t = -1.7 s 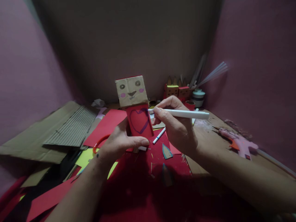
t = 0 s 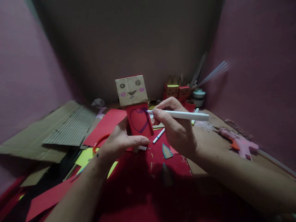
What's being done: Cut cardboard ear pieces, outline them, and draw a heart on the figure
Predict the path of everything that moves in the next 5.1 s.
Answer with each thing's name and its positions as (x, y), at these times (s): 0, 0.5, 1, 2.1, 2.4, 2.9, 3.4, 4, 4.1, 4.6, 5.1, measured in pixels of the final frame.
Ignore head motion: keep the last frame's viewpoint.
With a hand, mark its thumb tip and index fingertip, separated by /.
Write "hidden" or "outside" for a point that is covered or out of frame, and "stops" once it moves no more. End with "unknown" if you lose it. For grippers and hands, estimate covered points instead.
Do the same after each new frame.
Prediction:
right hand: (151, 108)/(156, 115) (147, 113)/(155, 119) (147, 115)/(156, 120) (150, 113)/(156, 116) (151, 117)/(157, 120) (151, 113)/(156, 117) (151, 116)/(157, 121) (151, 110)/(156, 115) (152, 109)/(156, 114) (151, 114)/(157, 119) (151, 115)/(157, 120)

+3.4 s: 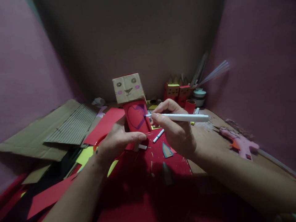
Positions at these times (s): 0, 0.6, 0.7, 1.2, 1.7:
right hand: (151, 115)/(157, 120) (151, 109)/(156, 114) (151, 108)/(156, 113) (150, 113)/(156, 118) (150, 114)/(156, 119)

